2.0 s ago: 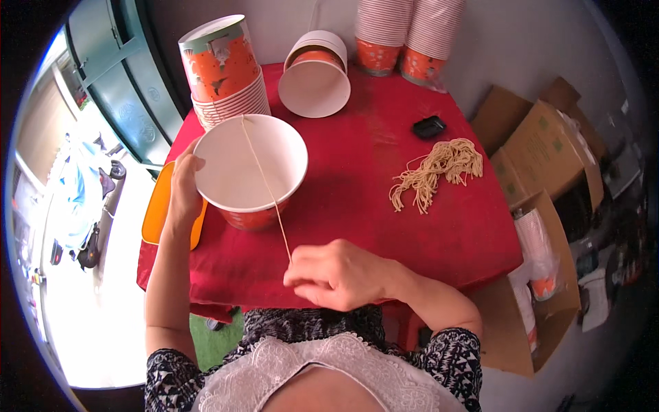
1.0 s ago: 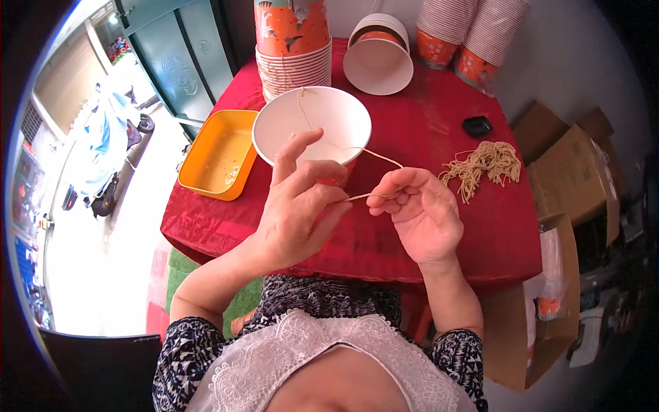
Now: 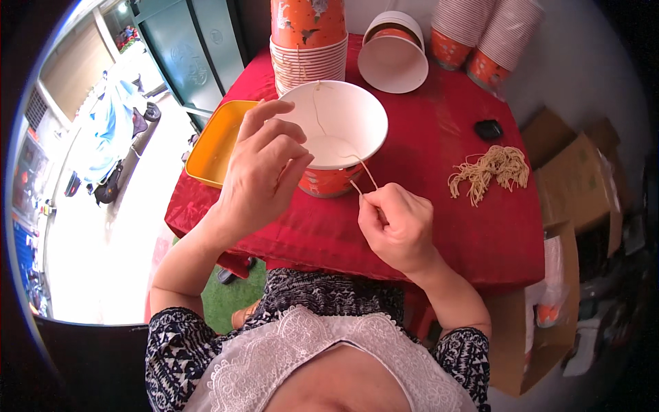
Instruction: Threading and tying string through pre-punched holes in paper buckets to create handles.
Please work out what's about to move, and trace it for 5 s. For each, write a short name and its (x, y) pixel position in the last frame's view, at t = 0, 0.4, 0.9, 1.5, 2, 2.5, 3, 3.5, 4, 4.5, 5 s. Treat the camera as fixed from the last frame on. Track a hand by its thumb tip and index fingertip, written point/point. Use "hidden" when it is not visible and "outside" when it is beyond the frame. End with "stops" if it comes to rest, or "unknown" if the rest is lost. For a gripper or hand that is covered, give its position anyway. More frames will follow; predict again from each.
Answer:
beige handle string: (352, 157) (343, 158) (343, 158) (355, 158) (359, 164) (352, 159) (346, 160) (350, 157) (359, 160) (358, 158) (337, 160)
left hand: (304, 159)/(299, 159) (300, 157)/(291, 157) (321, 145)/(322, 142) (331, 162)/(339, 158) (351, 180)/(333, 178) (335, 166)/(331, 160) (328, 144)/(321, 141) (333, 154)/(338, 151) (342, 164)/(349, 166) (341, 163)/(339, 164) (340, 134)/(327, 149)
right hand: (366, 198)/(375, 206) (361, 189)/(367, 199) (352, 180)/(363, 191) (358, 187)/(362, 195) (354, 187)/(357, 191) (354, 186)/(362, 184) (352, 186)/(361, 193) (350, 178)/(358, 185) (350, 174)/(356, 181) (345, 177)/(358, 176) (364, 169)/(367, 153)

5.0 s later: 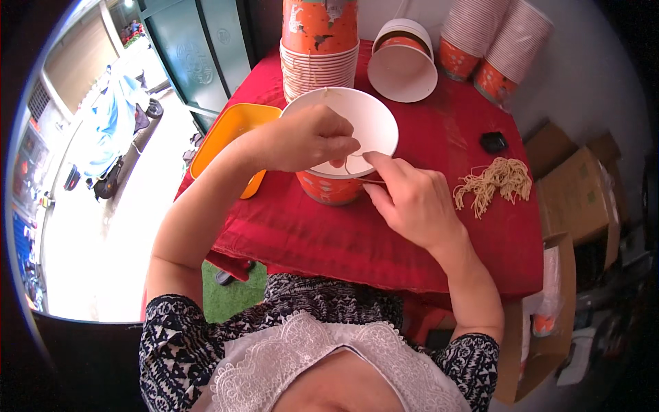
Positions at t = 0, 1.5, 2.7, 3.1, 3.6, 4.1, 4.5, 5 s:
orange Halloween paper bucket: (338, 146) (346, 135) stops
beige handle string: (349, 171) (374, 187) (334, 219) (342, 215) (339, 214) (343, 216) (344, 218) (336, 220)
left hand: (354, 145)/(339, 159) (360, 190)/(362, 187) (363, 195)/(364, 191) (366, 187)/(361, 185) (365, 188)/(360, 186) (363, 190)/(370, 183) (355, 188)/(357, 177) (362, 188)/(355, 179)
right hand: (376, 180)/(380, 165) (399, 186)/(394, 178) (381, 182)/(377, 171) (377, 185)/(380, 186) (375, 188)/(377, 181) (379, 183)/(376, 172) stops

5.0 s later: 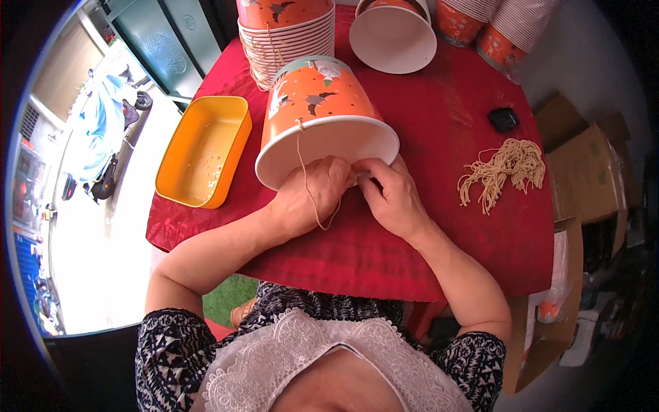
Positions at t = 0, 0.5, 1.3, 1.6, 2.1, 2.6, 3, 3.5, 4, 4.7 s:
beige handle string: (319, 222) (317, 219) (317, 219) (323, 214) (331, 218) (331, 215) (337, 216) (348, 204) (349, 215) (343, 195)
left hand: (348, 183)/(339, 172) (337, 176)/(334, 172) (349, 182)/(343, 183) (346, 175)/(341, 176) (346, 189)/(349, 182) (348, 185)/(346, 184) (348, 192)/(353, 186) (354, 178)/(350, 180) (359, 182)/(355, 186) (357, 173)/(356, 171)
right hand: (366, 177)/(360, 163) (359, 190)/(363, 185) (365, 200)/(369, 195) (367, 198)/(367, 192) (364, 187)/(366, 184) (358, 190)/(364, 187) (361, 192)/(366, 191) (390, 176)/(391, 172) (367, 184)/(376, 176) (362, 183)/(364, 175)

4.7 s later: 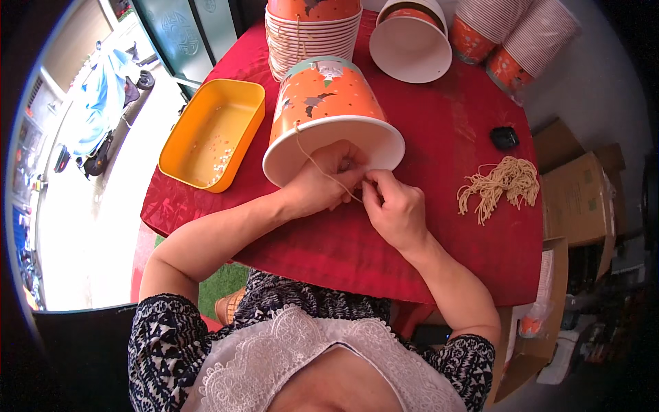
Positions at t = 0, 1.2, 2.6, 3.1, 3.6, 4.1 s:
orange Halloween paper bucket: (332, 122) (332, 119) (332, 120) (324, 119) (327, 115) (348, 125)
beige handle string: (348, 193) (348, 190) (352, 206) (351, 190) (354, 181) (367, 194)
left hand: (364, 173)/(363, 171) (351, 184)/(353, 179) (354, 185)/(353, 181) (344, 177)/(341, 176) (347, 172)/(340, 169) (350, 223)/(345, 219)
right hand: (368, 183)/(371, 175) (366, 180)/(370, 177) (365, 181)/(363, 180) (373, 192)/(370, 187) (377, 188)/(377, 186) (391, 154)/(389, 175)

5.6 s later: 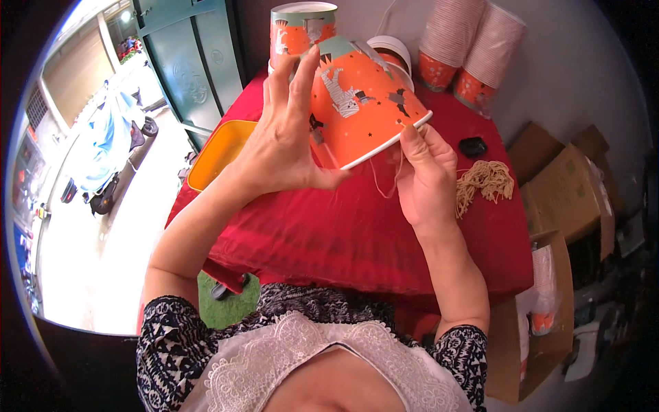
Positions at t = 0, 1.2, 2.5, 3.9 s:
orange Halloween paper bucket: (362, 103) (340, 102) (314, 61) outside
beige handle string: (385, 196) (343, 179) (323, 143) hidden
left hand: (341, 165)/(319, 50) (304, 157)/(268, 41) (296, 61)/(264, 33) outside
right hand: (413, 124)/(393, 123) (353, 156)/(347, 167) (365, 125)/(338, 117) (414, 158)/(400, 173)

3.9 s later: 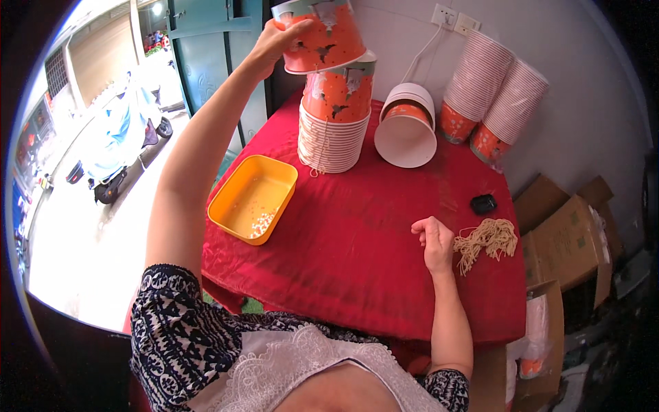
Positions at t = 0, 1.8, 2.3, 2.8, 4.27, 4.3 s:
orange Halloween paper bucket: (319, 34) (340, 77) (338, 80) (344, 82) stops
left hand: (308, 25)/(305, 29) (345, 78)/(330, 55) (338, 78)/(325, 56) (397, 32)/(369, 23) (349, 299)/(352, 297) (348, 303)/(351, 301)
right hand: (430, 217)/(414, 229) (416, 224)/(408, 237) (414, 225)/(406, 238) (418, 226)/(409, 237) (401, 225)/(397, 236) (400, 225)/(397, 236)

